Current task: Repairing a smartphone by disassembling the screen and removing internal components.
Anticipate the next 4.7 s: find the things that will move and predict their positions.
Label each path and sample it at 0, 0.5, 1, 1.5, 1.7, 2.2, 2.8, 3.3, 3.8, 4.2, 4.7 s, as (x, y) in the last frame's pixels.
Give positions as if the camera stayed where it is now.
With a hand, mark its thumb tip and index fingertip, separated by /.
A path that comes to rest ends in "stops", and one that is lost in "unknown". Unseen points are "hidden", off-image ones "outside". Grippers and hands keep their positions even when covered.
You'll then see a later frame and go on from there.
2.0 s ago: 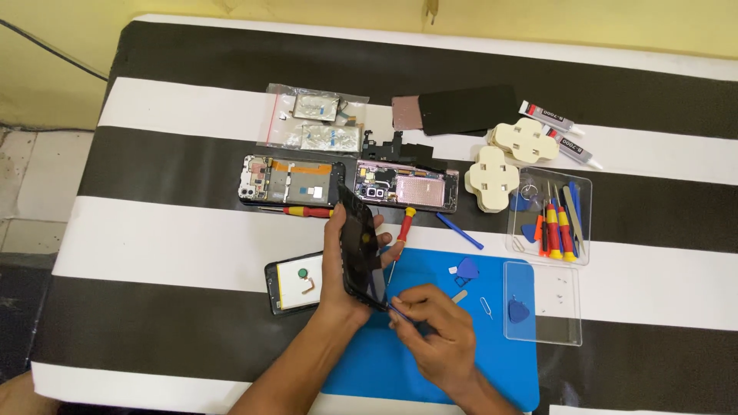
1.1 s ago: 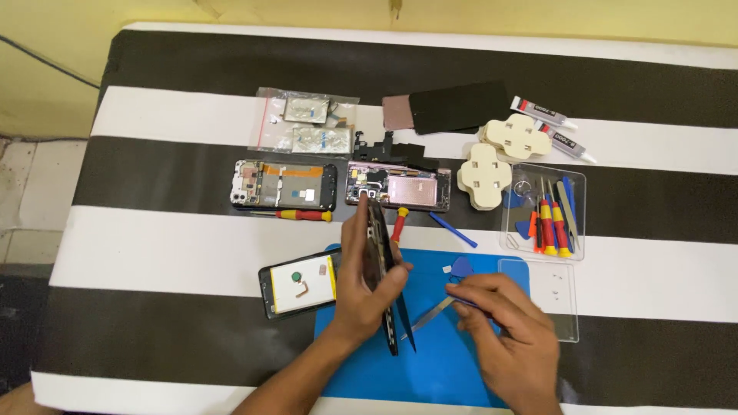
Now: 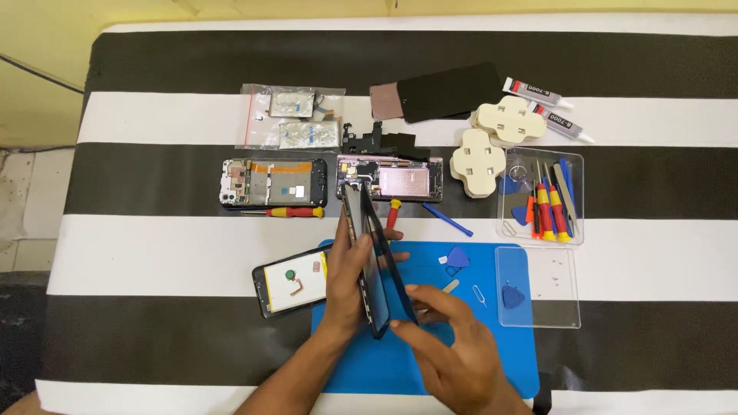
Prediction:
black smartphone with peeling screen: (374, 261) (378, 269) (390, 282) (399, 280) (399, 280) (395, 279) (396, 281) (398, 284) (394, 288) (394, 292) (399, 284)
left hand: (366, 236)/(369, 202) (386, 259)/(350, 191) (393, 277)/(383, 201) (399, 281)/(388, 206) (397, 285)/(388, 208) (393, 284)/(378, 208) (390, 290)/(385, 217) (390, 294)/(387, 220) (387, 286)/(397, 224) (385, 284)/(405, 225) (397, 298)/(395, 210)
right hand: (413, 332)/(395, 323) (414, 311)/(406, 301) (398, 253)/(393, 219) (412, 239)/(400, 215) (413, 240)/(398, 213) (404, 238)/(397, 221) (403, 235)/(390, 220) (415, 231)/(398, 223) (407, 233)/(398, 222) (413, 229)/(404, 234) (426, 255)/(410, 233)

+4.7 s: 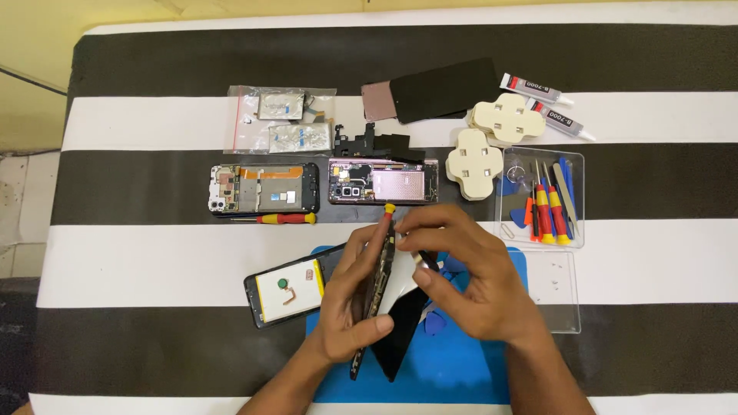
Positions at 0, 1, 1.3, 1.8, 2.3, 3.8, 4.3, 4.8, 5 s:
black smartphone with peeling screen: (389, 300) (381, 317) (378, 318) (377, 313) (365, 303) (361, 300) (360, 301) (363, 302) (368, 303)
left hand: (386, 315)/(386, 219) (387, 278)/(398, 253) (393, 268)/(403, 255) (382, 282)/(396, 254) (390, 289)/(395, 246) (391, 256)/(408, 255) (391, 250)/(409, 256) stops
right hand: (417, 270)/(400, 246) (431, 323)/(413, 284) (412, 342)/(400, 309) (407, 342)/(378, 300) (386, 344)/(369, 295) (376, 311)/(375, 324) (379, 317)/(380, 322) (386, 324)/(383, 322) (389, 329)/(385, 329)

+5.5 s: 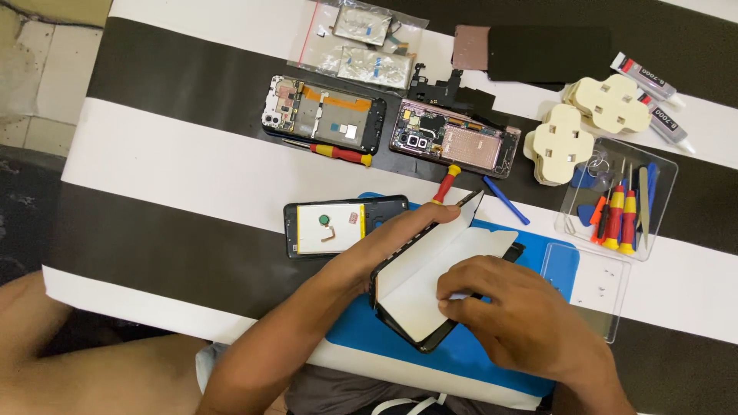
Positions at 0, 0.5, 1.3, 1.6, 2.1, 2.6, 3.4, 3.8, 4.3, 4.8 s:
black smartphone with peeling screen: (431, 270) (431, 266) (434, 261) (437, 257) (439, 252) (442, 250) (443, 248) (453, 254) (449, 253) (445, 245)
left hand: (458, 208)/(464, 235) (454, 200)/(463, 217) (441, 188)/(455, 214) (425, 183)/(438, 188) (421, 178)/(425, 184) (428, 178)/(428, 197) (424, 175)/(443, 201) (416, 174)/(442, 189) (406, 183)/(405, 190) (406, 234)/(426, 222)
right hand: (459, 302)/(450, 309) (456, 304)/(450, 306) (460, 311)/(457, 314) (466, 315)/(463, 318) (478, 310)/(457, 316) (493, 287)/(463, 297) (510, 281)/(473, 293) (513, 330)/(485, 317) (494, 325)/(465, 323) (497, 299)/(479, 293)

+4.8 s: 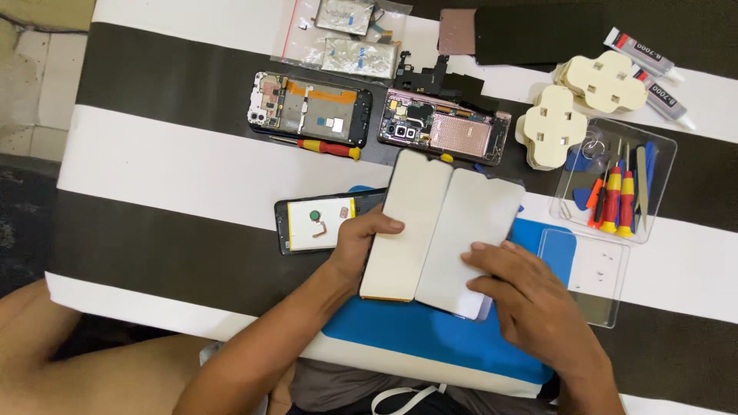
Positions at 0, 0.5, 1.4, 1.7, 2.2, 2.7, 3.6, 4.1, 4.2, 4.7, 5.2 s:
black smartphone with peeling screen: (437, 236) (430, 229) (403, 208) (405, 207) (415, 210) (418, 209) (409, 208) (409, 207) (411, 208) stops
metal tweezers: hidden hidden (448, 283) (461, 281) (438, 283) (435, 286) (431, 294) (436, 294) (436, 294) (431, 286) (416, 289)
left hand: (397, 227)/(418, 214) (390, 214)/(409, 215) (348, 198)/(372, 174) (348, 200)/(369, 175) (362, 201)/(391, 189) (366, 203)/(390, 192) (361, 199)/(392, 184) (366, 198)/(399, 179) (369, 196)/(403, 183) (367, 196)/(397, 182) (372, 200)/(398, 196)
right hand: (491, 289)/(472, 283) (475, 301)/(475, 293) (494, 278)/(488, 277) (486, 275)/(483, 278) (452, 300)/(452, 281) (453, 298)/(450, 288) (434, 307)/(442, 307) (433, 306)/(440, 298) (436, 306)/(441, 294) (435, 299)/(426, 273) (431, 300)/(418, 284)

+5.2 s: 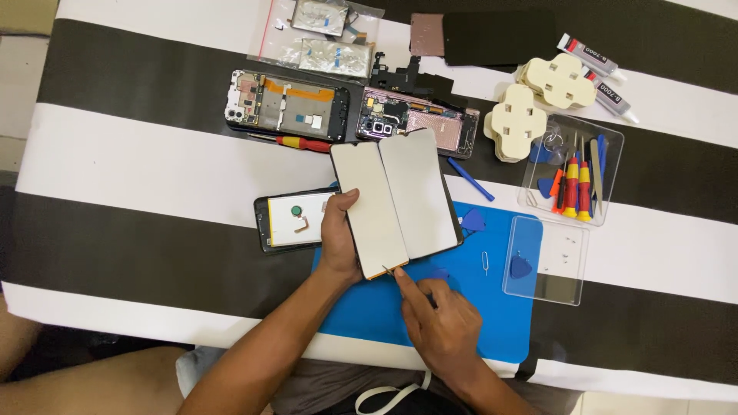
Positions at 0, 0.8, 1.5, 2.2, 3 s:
metal tweezers: (399, 278) (391, 284) (388, 288) (415, 273) (440, 282)
left hand: (353, 193)/(378, 190) (352, 193)/(380, 189) (352, 197)/(375, 191) (346, 193)/(376, 174) (417, 205)/(344, 154)
right hand: (413, 288)/(401, 271) (400, 295)/(390, 272) (394, 299)/(387, 279) (429, 289)/(421, 267) (418, 282)/(422, 263)

